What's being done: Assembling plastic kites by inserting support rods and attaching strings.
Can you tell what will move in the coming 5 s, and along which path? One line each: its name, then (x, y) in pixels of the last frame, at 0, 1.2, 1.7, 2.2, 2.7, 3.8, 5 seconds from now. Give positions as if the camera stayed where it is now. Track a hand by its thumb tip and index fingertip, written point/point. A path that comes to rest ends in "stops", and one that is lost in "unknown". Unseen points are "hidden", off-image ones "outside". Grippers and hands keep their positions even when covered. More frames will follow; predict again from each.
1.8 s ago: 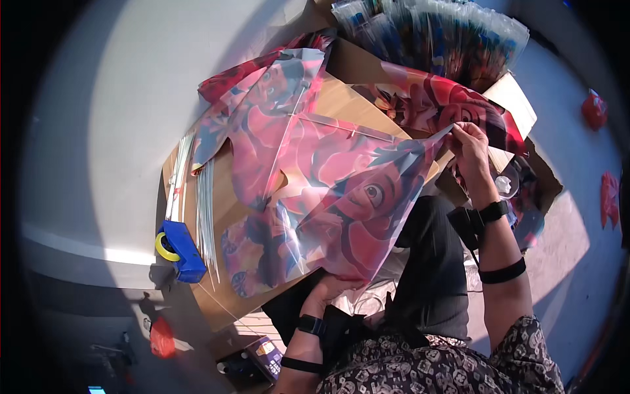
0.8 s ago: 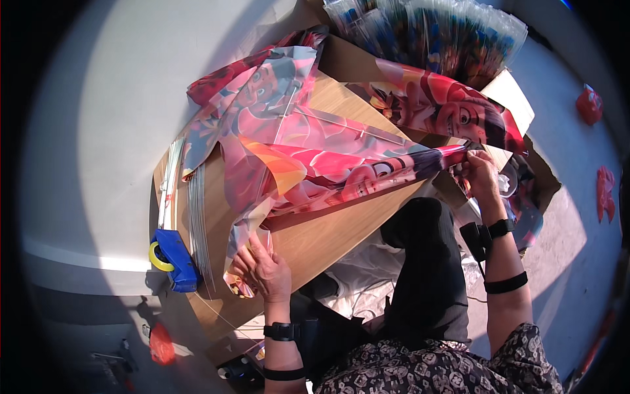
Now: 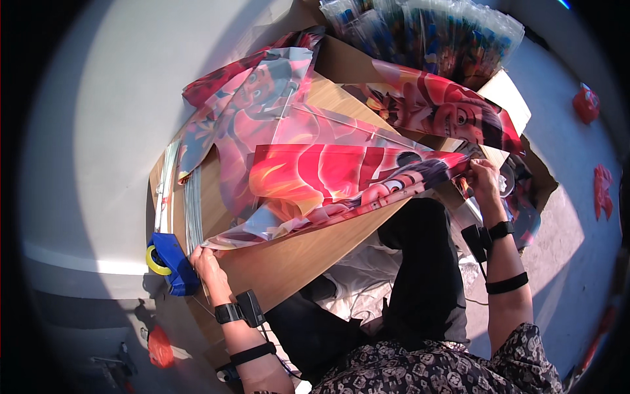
red cartoon kite: (335, 177) (418, 69) (442, 66) (430, 81) (442, 83) stops
cartoon kite sheet: (251, 108) (251, 108) (251, 108) (244, 113) (245, 116) (295, 201) (289, 212)
left hand: (210, 245)/(211, 240) (298, 234)/(294, 218) unknown
right hand: (471, 159)/(472, 161) (470, 84)/(470, 81) (487, 88)/(482, 83) (455, 112)/(462, 78) (433, 137)/(430, 116) (387, 205)/(381, 184) (394, 246)/(389, 242)

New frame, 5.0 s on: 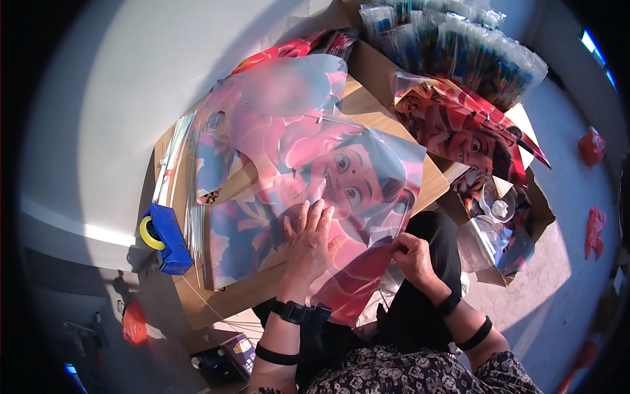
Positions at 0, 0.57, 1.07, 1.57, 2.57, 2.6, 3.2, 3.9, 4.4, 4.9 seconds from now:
cartoon kite sheet: (258, 103) (258, 103) (258, 103) (258, 103) (283, 103) (279, 102) (271, 105) stops
left hand: (344, 240)/(330, 207) (344, 232)/(337, 199) (328, 227)/(321, 199) (300, 169)/(301, 144) (313, 140)/(310, 135) (305, 137)/(301, 133) (287, 145)/(284, 143) (311, 172)/(311, 148) (300, 149)/(299, 143) (304, 153)/(296, 153)
right hand: (399, 252)/(394, 248) (398, 260)/(396, 259) (347, 229)/(344, 201) (344, 230)/(334, 208) (340, 237)/(332, 209) (339, 237)/(331, 209) (339, 237)/(333, 208) (335, 237)/(330, 206) (335, 236)/(334, 202) (335, 233)/(335, 199)

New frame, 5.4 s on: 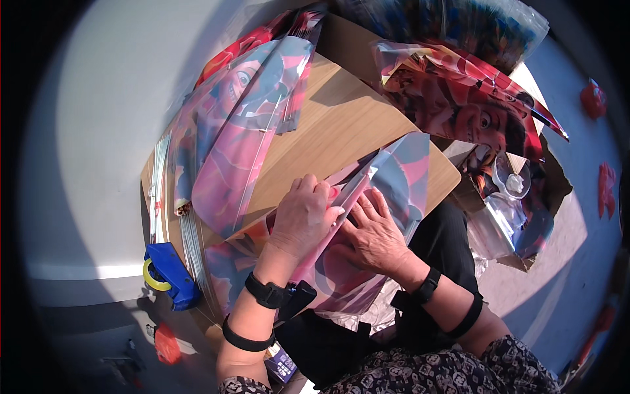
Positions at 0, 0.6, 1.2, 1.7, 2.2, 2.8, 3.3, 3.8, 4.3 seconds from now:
cartoon kite sheet: (323, 241) (320, 239) (310, 207) (306, 208) (314, 207) (308, 196) (313, 198) (307, 202) (302, 205)
left hand: (336, 210)/(327, 191) (333, 230)/(323, 219) (315, 146)/(316, 125) (288, 196)/(273, 171) (327, 219)/(306, 190) (297, 213)/(277, 190) (231, 279)/(218, 275) (225, 318)/(224, 321) (216, 303)/(216, 305)
right hand: (336, 248)/(335, 211) (334, 248)/(332, 218) (334, 250)/(327, 213) (353, 217)/(355, 179) (353, 219)/(357, 181) (362, 217)/(358, 184) (367, 212)/(363, 179) unknown

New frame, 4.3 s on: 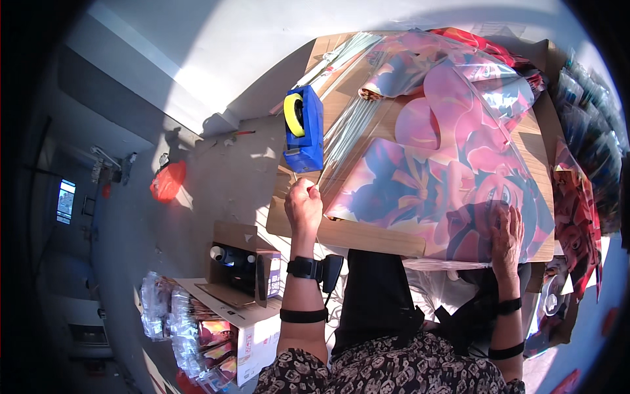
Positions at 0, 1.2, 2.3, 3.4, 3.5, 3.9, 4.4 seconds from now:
thin white kite rod: hidden (336, 167) (488, 209) (514, 212) (517, 212) (522, 215) (522, 215)
left hand: (315, 188)/(312, 189) (318, 198)/(316, 193) (409, 200)/(413, 197) (440, 198)/(438, 194) (447, 198)/(445, 194) (453, 198)/(455, 193) (453, 199)/(456, 194)
right hand: (497, 231)/(504, 209) (490, 230)/(501, 209) (509, 223)/(517, 212) (504, 216)/(504, 214) stops

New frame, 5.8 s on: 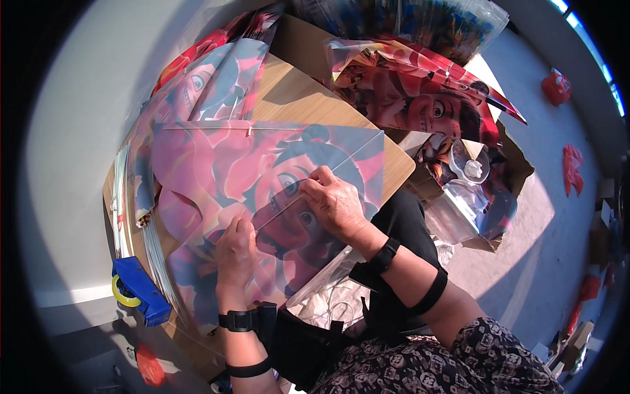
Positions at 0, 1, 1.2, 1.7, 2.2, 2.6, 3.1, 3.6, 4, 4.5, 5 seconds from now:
thin white kite rod: (315, 184) (303, 193) (307, 189) (299, 195) (307, 189) stops
long thin white rod: (197, 342) (197, 342) (197, 343) (215, 344) (204, 338) (224, 340) (219, 355) (219, 366) (218, 375) (207, 344) (196, 344)
left hand: (252, 231)/(249, 228) (222, 317)/(217, 319) (206, 342)/(205, 348) (230, 342)/(236, 350) (262, 354)/(268, 357) (223, 356)/(229, 357) (146, 303)/(150, 303) (147, 318)/(153, 322) outside outside outside
right hand: (309, 196)/(308, 191) (318, 193)/(314, 178) (323, 188)/(318, 172) (320, 191)/(314, 176) (246, 324)/(250, 316) (256, 356)/(261, 354) (247, 362)/(252, 362) (237, 362)/(242, 363) (228, 373)/(234, 374) (214, 338)/(218, 336) (167, 318)/(174, 321)

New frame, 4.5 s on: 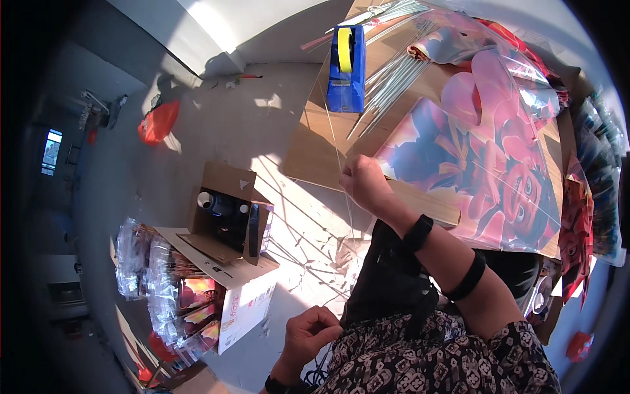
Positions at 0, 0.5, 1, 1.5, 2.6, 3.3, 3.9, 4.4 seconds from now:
long thin white rod: (341, 172) (340, 160) stops
strip of clear tape: hidden (345, 105) (339, 103) (340, 108) (521, 210) (514, 197) stops
left hand: (340, 331)/(334, 329) (342, 326)/(338, 326) (325, 321)/(323, 320) (316, 318)/(314, 321) (449, 171)/(447, 173) (444, 150)/(444, 151) (446, 154)/(447, 155) (451, 157)/(451, 156)
right hand: (346, 177)/(347, 180) (349, 111)/(348, 121) (344, 112)/(348, 120) (336, 113)/(340, 115) (558, 238)/(558, 242) (552, 224)/(551, 228) (556, 226)/(554, 231) (559, 227)/(556, 231)

